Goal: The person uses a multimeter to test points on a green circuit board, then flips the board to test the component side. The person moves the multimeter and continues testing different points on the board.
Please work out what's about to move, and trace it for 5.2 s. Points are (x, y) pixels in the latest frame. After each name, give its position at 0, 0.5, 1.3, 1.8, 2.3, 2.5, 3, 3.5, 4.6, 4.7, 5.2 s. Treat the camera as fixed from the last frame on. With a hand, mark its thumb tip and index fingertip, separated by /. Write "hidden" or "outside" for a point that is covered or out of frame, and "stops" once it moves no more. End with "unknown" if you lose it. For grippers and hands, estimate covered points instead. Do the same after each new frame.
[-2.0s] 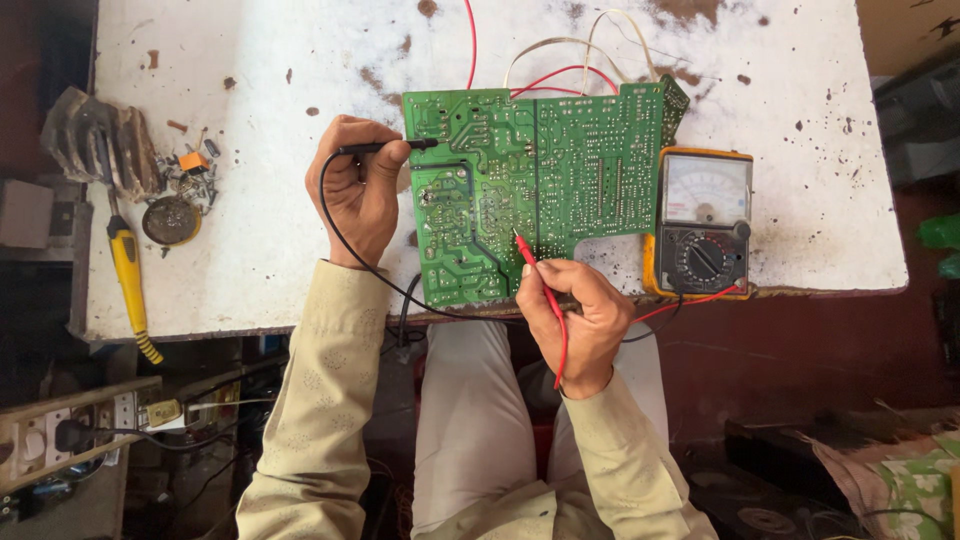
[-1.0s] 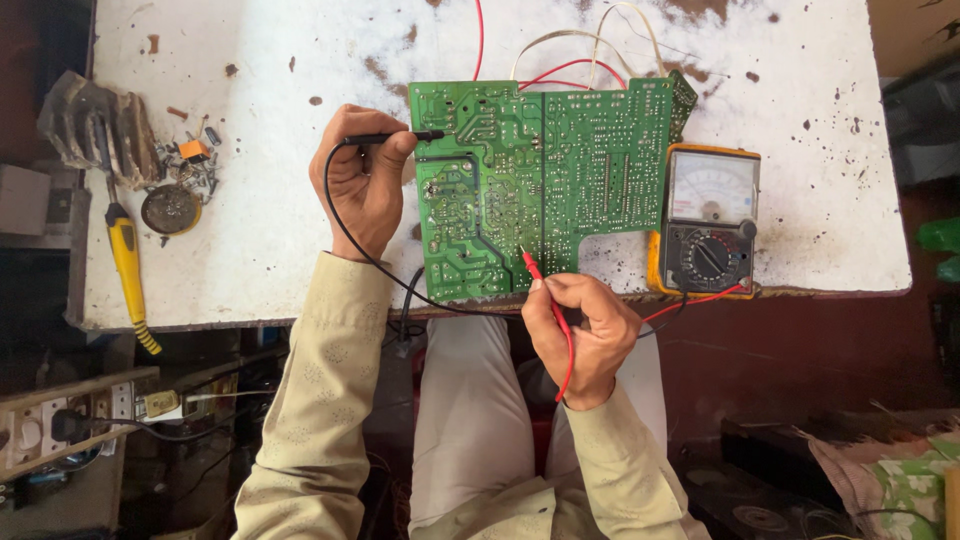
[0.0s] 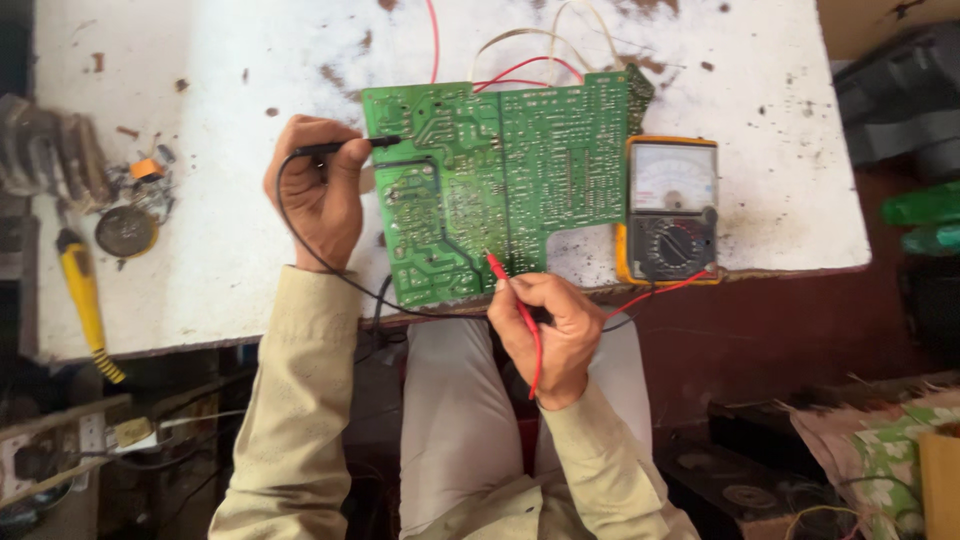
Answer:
red multimeter probe: (501, 274) (505, 279) (514, 272) (514, 271) (514, 271) (533, 271) (504, 279) (502, 279) (514, 281) stops
right hand: (502, 283)/(519, 291) (503, 285)/(522, 291) (517, 278)/(533, 290) (516, 278)/(533, 290) (520, 279)/(536, 291) (534, 281)/(546, 289) (510, 289)/(526, 296) (505, 289)/(522, 297) (516, 292)/(535, 303) stops

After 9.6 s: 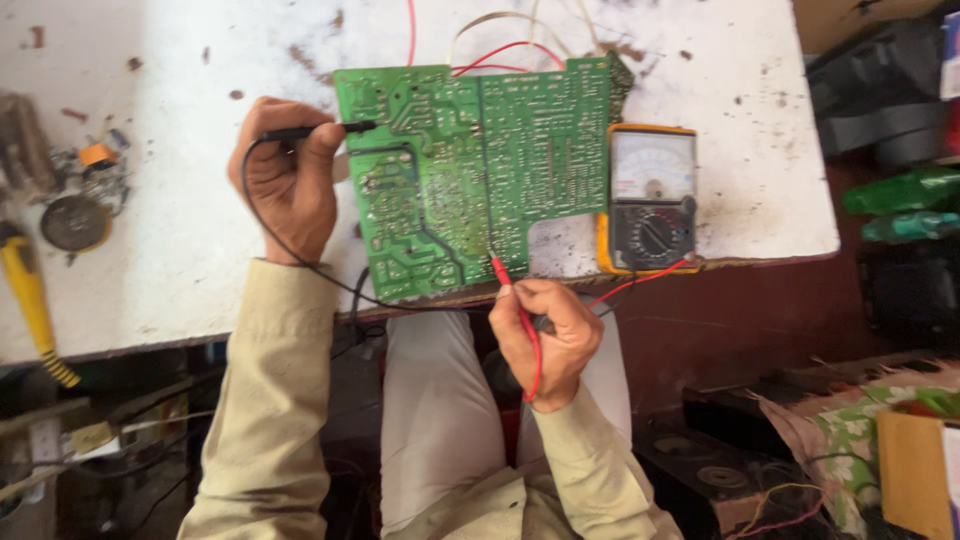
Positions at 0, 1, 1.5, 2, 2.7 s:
red multimeter probe: (504, 278) (609, 281) (595, 358) (674, 369) (735, 377)
black multimeter probe: (326, 131) (315, 153) hidden hidden hidden
left hand: (338, 123)/(321, 128) (330, 141)/(316, 146) (568, 408)/(556, 380) outside (162, 443)/(158, 437)
right hand: (506, 287)/(523, 299) (596, 310)/(608, 297) (581, 367)/(594, 344) unknown

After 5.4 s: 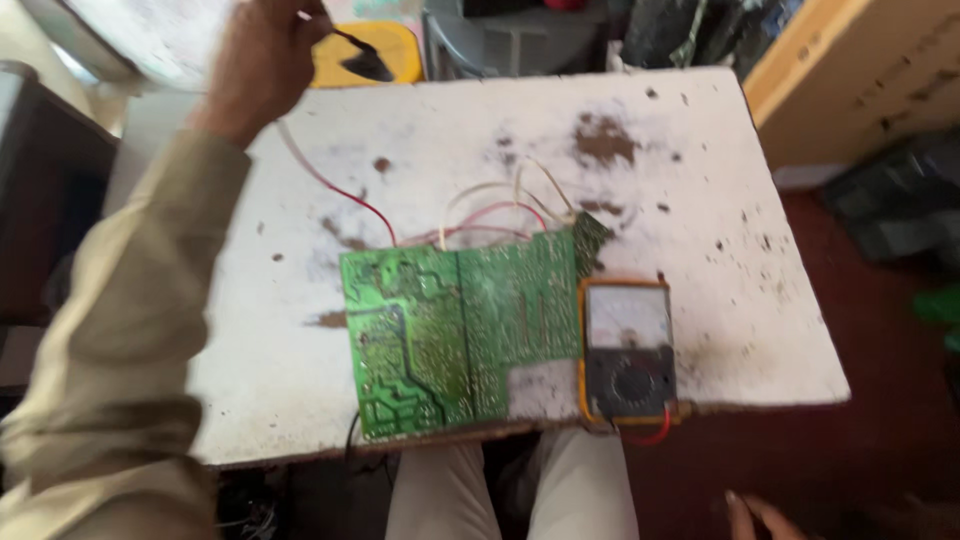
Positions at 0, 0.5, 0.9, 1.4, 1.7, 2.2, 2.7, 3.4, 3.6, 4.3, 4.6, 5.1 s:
black multimeter probe: hidden hidden hidden hidden hidden hidden hidden (658, 362) (587, 305) (547, 273) stops
black anode cap on red wire: (365, 63) (488, 189) (496, 198) (507, 209) (518, 209) (513, 224) (508, 221) (513, 226) (514, 232) stops
left hand: (331, 9)/(329, 9) (463, 164)/(461, 165) unknown
right hand: (733, 474)/(740, 473) (711, 490)/(721, 480) (614, 451)/(626, 439) (599, 432)/(633, 419) (598, 437)/(603, 429) (636, 506)/(644, 493) outside (700, 391)/(695, 371) (610, 317)/(610, 302) (570, 279)/(570, 266) (568, 277)/(567, 265) (563, 274)/(564, 263)

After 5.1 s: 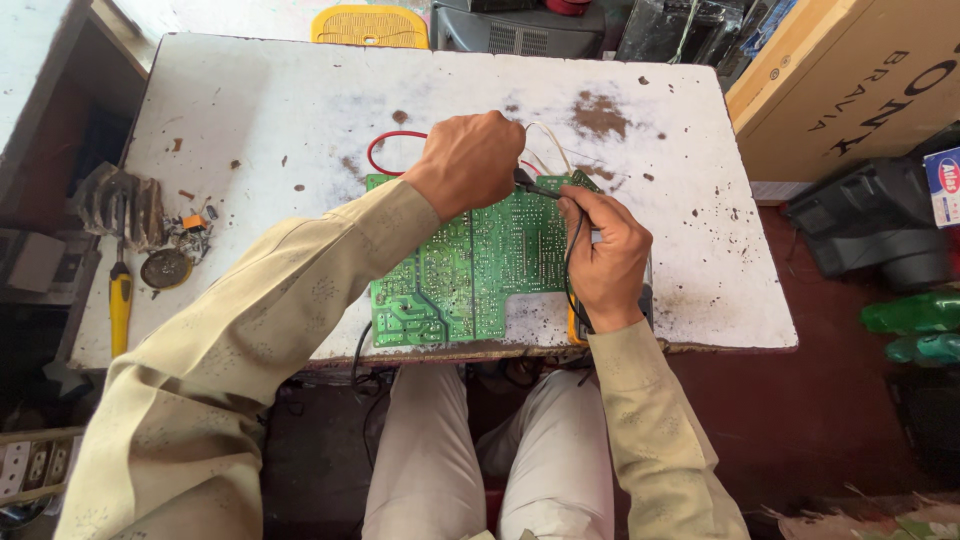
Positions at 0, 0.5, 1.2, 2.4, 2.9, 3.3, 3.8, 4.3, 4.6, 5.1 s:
black multimeter probe: (549, 193) (549, 194) (544, 208) (635, 220) (647, 213) (643, 221) (635, 228) (593, 194) (591, 192) (589, 202)
black anode cap on red wire: (521, 177) (522, 179) (521, 182) (541, 170) (550, 167) (566, 164) (560, 171) stops
left hand: (497, 167)/(497, 156) (498, 171)/(495, 163) (496, 177)/(491, 169) (531, 155)/(519, 151) (547, 178)/(529, 161) (564, 158)/(543, 155) (560, 166)/(538, 162) (559, 175)/(539, 168) stops
right hand: (567, 197)/(568, 186) (566, 199)/(567, 188) (555, 223)/(558, 212) (653, 244)/(651, 230) (647, 241)/(646, 229) (645, 249)/(641, 238) (643, 249)/(644, 230) (612, 209)/(612, 197) stops

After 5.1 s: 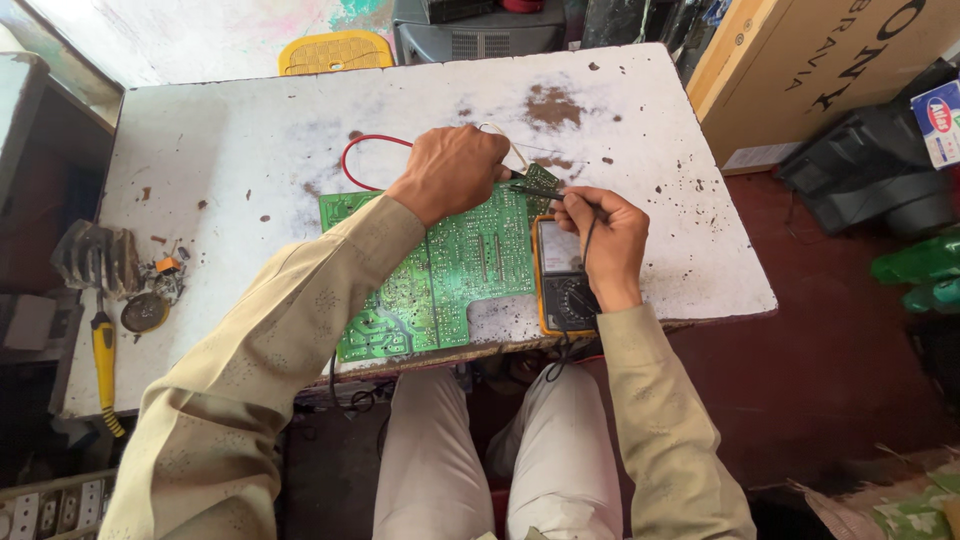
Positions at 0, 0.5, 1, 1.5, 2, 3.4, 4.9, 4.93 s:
black multimeter probe: (543, 193) (538, 206) (538, 205) (553, 195) (650, 202) hidden (636, 212) (636, 212)
black anode cap on red wire: (506, 174) (505, 174) (506, 176) (499, 168) (496, 151) (538, 168) (528, 178) (527, 178)
left hand: (509, 173)/(485, 169) (509, 174)/(486, 170) (507, 177)/(487, 174) (496, 166)/(477, 165) (483, 136)/(460, 143) (512, 164)/(517, 159) (498, 172)/(508, 185) (497, 172)/(509, 185)
right hand: (569, 195)/(565, 189) (555, 223)/(559, 218) (556, 220)/(558, 211) (567, 204)/(565, 192) (644, 238)/(639, 201) (557, 174)/(552, 172) (531, 172)/(528, 162) (531, 173)/(528, 163)

